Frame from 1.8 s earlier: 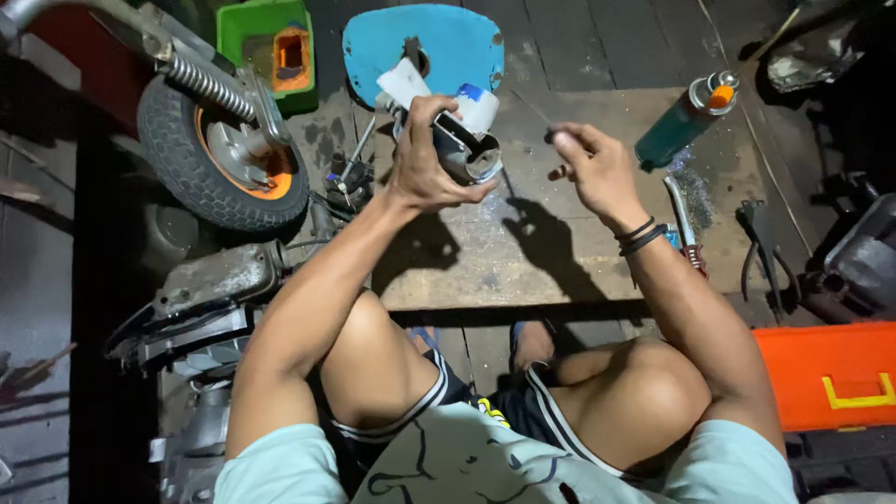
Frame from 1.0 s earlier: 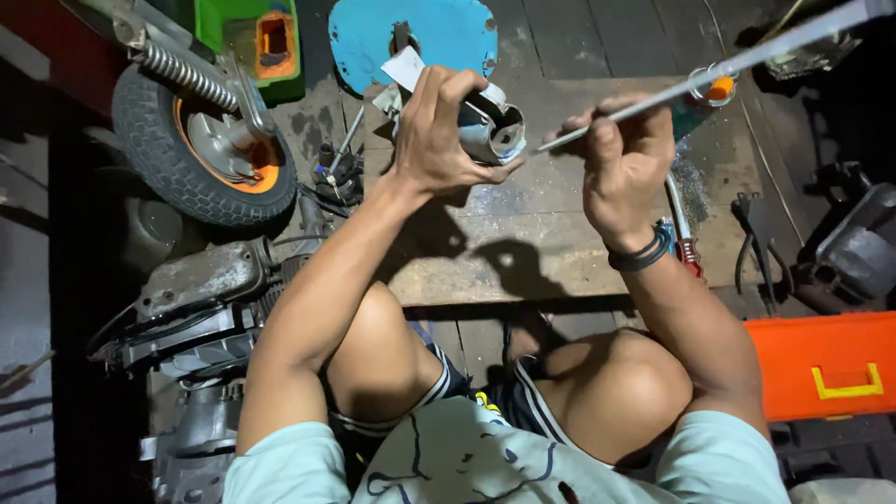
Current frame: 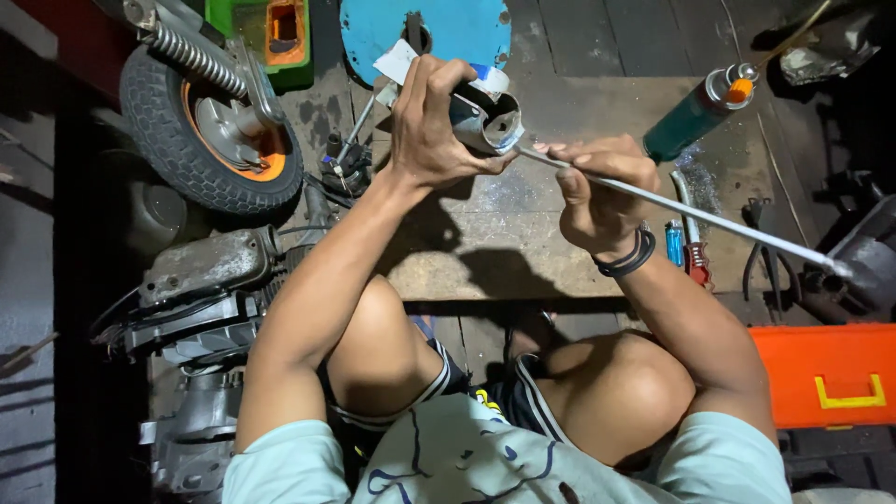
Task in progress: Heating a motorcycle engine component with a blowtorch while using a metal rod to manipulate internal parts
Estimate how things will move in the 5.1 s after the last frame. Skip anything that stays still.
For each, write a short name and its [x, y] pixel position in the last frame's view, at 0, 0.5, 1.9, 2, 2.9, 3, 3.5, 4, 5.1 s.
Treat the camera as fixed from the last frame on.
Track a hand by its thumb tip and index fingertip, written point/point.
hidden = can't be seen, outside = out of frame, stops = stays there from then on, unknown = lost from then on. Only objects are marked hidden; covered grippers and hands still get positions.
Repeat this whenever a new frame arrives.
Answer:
long metal screwdriver rod: [669, 204] [662, 211] [654, 212] [648, 204] [655, 221] [645, 209] [659, 210] [649, 204] [649, 205]
right hand: [568, 171]/[583, 160] [563, 171]/[576, 164] [556, 167]/[568, 166] [546, 164]/[555, 161] [556, 173]/[568, 171] [541, 168]/[550, 165] [555, 170]/[568, 166] [543, 168]/[554, 165] [544, 169]/[554, 163]

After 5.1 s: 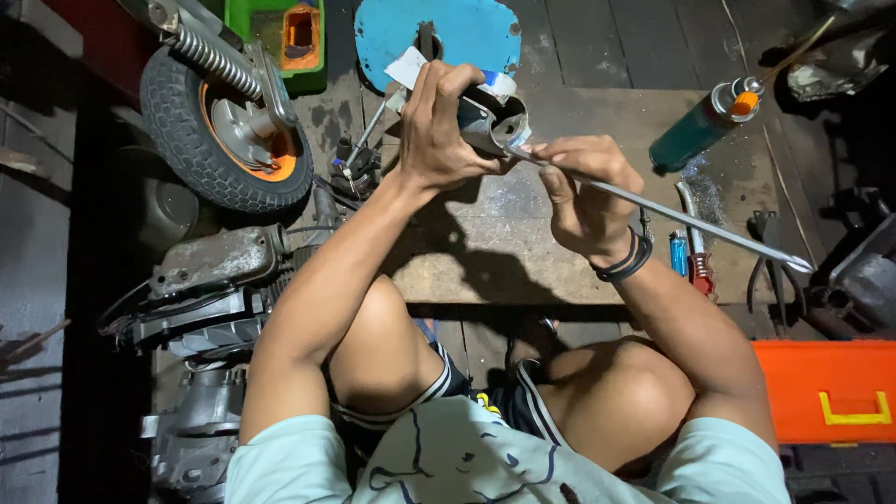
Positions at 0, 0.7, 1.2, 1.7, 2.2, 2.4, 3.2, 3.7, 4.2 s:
long metal screwdriver rod: [652, 207] [660, 197] [684, 161] [672, 174] [673, 169] [670, 169] [674, 123] [672, 145] [665, 160]
right hand: [550, 170]/[560, 165] [561, 161]/[573, 159] [579, 145]/[585, 142] [567, 148]/[573, 145] [566, 147]/[570, 144] [564, 149]/[569, 146] [584, 124]/[586, 123] [576, 139]/[579, 136] [571, 144]/[578, 144]

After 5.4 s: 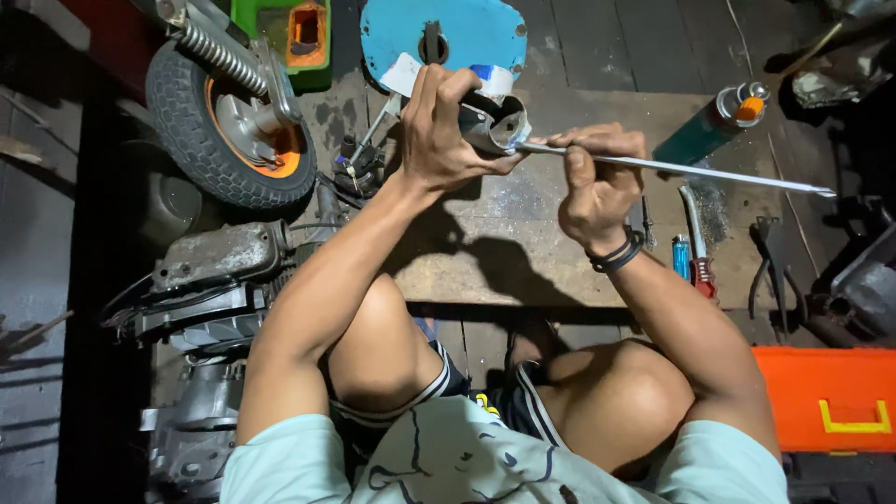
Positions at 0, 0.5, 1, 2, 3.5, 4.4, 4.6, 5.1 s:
grey metal motorcycle housing: [475, 109] [473, 107] [466, 103] [466, 103] [493, 112] [550, 148] [554, 146] [492, 124]
long metal screwdriver rod: [669, 168] [667, 172] [678, 148] [668, 169] [584, 98] [670, 153] [680, 162] [622, 179]
left hand: [527, 156]/[475, 84] [526, 153]/[473, 81] [521, 143]/[464, 76] [522, 149]/[465, 80] [540, 176]/[503, 69] [508, 158]/[506, 115] [500, 142]/[519, 128] [474, 114]/[472, 125]
right hand: [578, 148]/[587, 148] [575, 147]/[584, 147] [585, 136]/[588, 133] [577, 146]/[582, 141] [535, 157]/[552, 98] [632, 185]/[640, 181] [636, 182]/[647, 183] [589, 200]/[605, 173]

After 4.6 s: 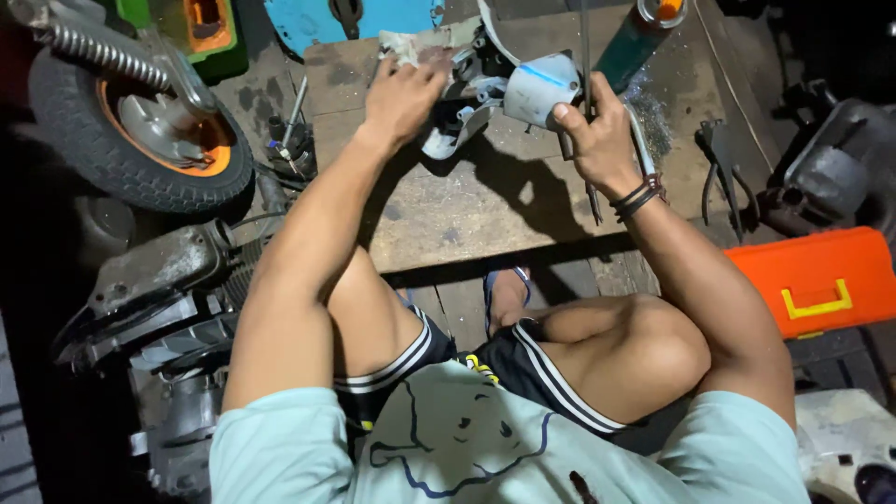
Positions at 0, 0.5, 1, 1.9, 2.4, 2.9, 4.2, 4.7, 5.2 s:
grey metal motorcycle housing: [479, 84] [409, 72] [398, 93] [400, 89] [387, 87] stops
long metal screwdriver rod: [587, 70] [547, 105] [523, 113] [538, 105] [548, 130] [562, 170] stops
blowtorch with teal gas canister: [634, 42] [634, 42] [634, 42] [634, 42] [634, 42] [634, 42] [480, 149] [507, 240] [530, 301]
left hand: [427, 91]/[444, 72] [385, 64]/[387, 77] [379, 94]/[389, 95] [482, 113]/[464, 41] [487, 114]/[481, 68] [491, 126]/[495, 97] [471, 105]/[490, 87] [518, 191]/[531, 173] [540, 272]/[559, 259]
right hand: [559, 103]/[574, 103] [526, 134]/[538, 103] [512, 163]/[531, 149] [540, 137]/[545, 132] [556, 156]/[568, 147] [668, 40]/[680, 29] [451, 148]/[476, 89] [478, 219]/[503, 154] [513, 279]/[529, 239]

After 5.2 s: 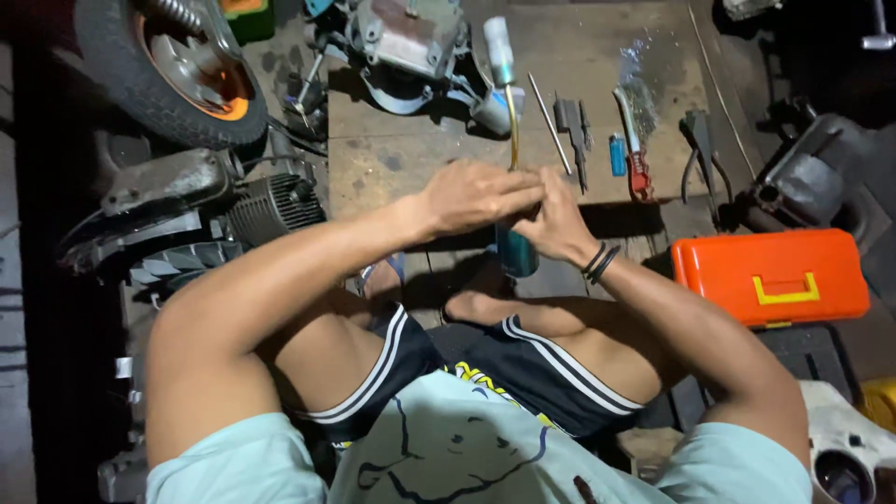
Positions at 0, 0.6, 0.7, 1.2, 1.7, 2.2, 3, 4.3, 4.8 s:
blowtorch with teal gas canister: [517, 235] [514, 222] [515, 219] [505, 212] [501, 212] [492, 176] [470, 209] [463, 220] [469, 225]
small blue lighter: [617, 155] [617, 155] [617, 155] [617, 155] [617, 155] [617, 155] [615, 152] [554, 37] [585, 96]
left hand: [527, 199]/[545, 187] [516, 182]/[540, 178] [516, 177]/[539, 173] [505, 173]/[524, 168] [503, 174]/[521, 169] [507, 200]/[496, 115] [486, 218]/[473, 170] [476, 232]/[469, 183] [483, 233]/[470, 192]
right hand: [503, 217]/[521, 183] [505, 216]/[521, 169] [507, 212]/[521, 166] [492, 206]/[507, 156] [484, 209]/[506, 156] [483, 161]/[521, 117] [624, 161]/[627, 153] [566, 15]/[557, 43] [580, 96]/[586, 94]

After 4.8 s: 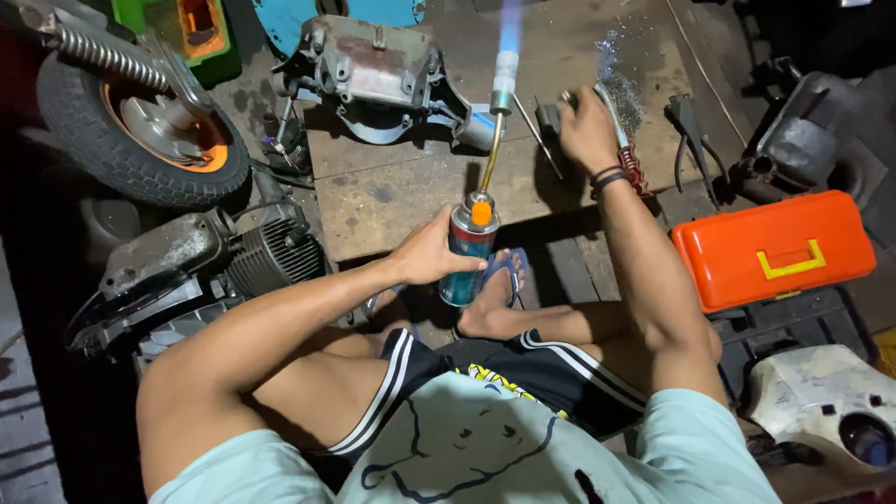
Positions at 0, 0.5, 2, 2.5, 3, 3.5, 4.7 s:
blowtorch with teal gas canister: [468, 255] [521, 217] [579, 268] [577, 265] [582, 257] [605, 248] [612, 238]
small blue lighter: [566, 112] [592, 144] stops
left hand: [484, 267]/[464, 223] [548, 226]/[516, 191] [557, 221]/[554, 229] [564, 233]/[549, 228] [565, 224]/[581, 202] [455, 223]/[455, 192] [438, 221]/[439, 188]
right hand: [559, 103]/[564, 98] [532, 198]/[538, 154] [551, 256]/[568, 228] [547, 255]/[565, 227] [550, 248]/[566, 210] [573, 240]/[581, 199] [575, 229]/[587, 194]

